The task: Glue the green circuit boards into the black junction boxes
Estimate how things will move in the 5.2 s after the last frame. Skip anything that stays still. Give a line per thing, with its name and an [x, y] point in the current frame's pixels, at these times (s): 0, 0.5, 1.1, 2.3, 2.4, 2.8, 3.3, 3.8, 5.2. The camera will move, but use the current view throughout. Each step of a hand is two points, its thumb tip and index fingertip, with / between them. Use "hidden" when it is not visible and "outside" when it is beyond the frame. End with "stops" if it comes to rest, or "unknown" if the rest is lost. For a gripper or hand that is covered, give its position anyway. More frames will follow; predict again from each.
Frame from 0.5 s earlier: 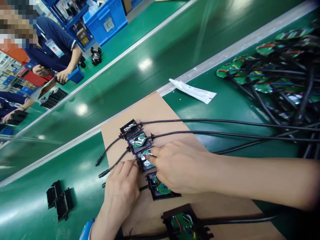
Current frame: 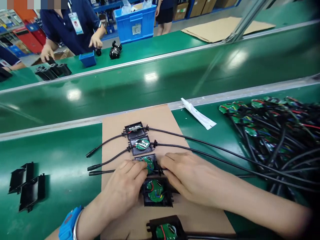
left hand: [140, 175]/[149, 173] [140, 177]/[152, 171] [139, 178]/[156, 165] [127, 144]/[129, 146] [128, 144]/[130, 147] [128, 148]/[130, 149] [126, 150]/[130, 153] [139, 153]/[143, 152] [134, 155]/[148, 144]
right hand: [170, 170]/[167, 173] [165, 162]/[165, 166] [164, 162]/[162, 166] [161, 148]/[154, 149] [159, 146]/[153, 147] [152, 148]/[152, 151] [152, 150]/[147, 150] [160, 145]/[154, 144] [154, 139]/[151, 144]

